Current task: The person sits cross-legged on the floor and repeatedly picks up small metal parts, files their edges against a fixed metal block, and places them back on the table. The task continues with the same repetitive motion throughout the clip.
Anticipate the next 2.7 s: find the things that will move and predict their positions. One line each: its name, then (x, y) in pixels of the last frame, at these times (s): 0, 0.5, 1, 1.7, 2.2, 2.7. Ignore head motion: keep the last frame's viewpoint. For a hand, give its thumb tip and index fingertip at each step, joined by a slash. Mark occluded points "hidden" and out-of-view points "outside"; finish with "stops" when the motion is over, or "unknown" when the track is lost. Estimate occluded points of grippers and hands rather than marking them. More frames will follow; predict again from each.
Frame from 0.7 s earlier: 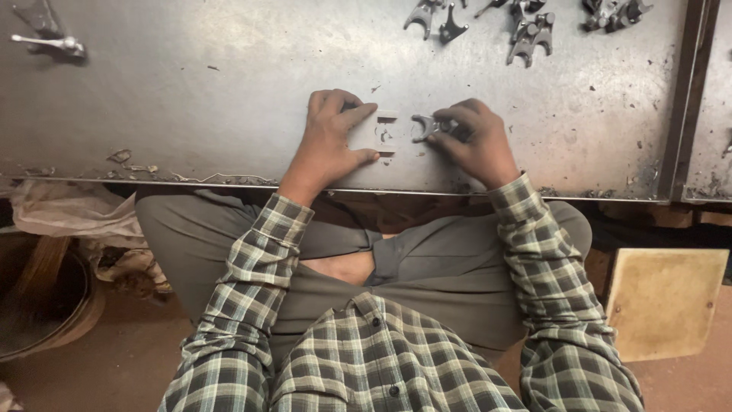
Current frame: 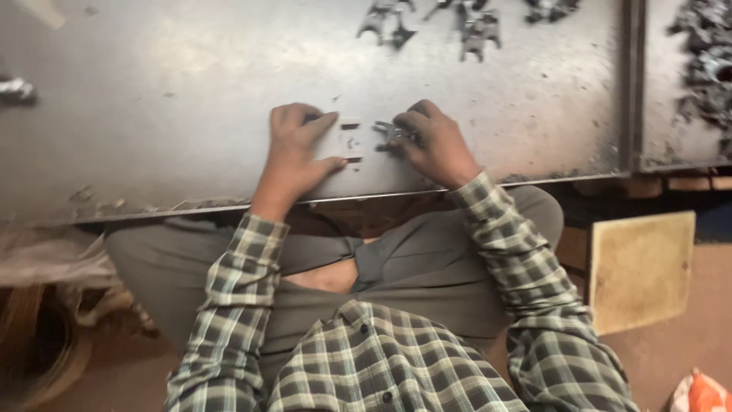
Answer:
small gray metal shift fork: hidden hidden hidden (419, 103) (408, 118) (385, 137)
bunch of gray metal shift forks: (429, 9) (429, 9) (415, 3) (410, 34) stops
right hand: (405, 143)/(407, 124) outside (378, 0)/outside (404, 110)/(404, 102) (403, 129)/(408, 108) (386, 147)/(384, 125)

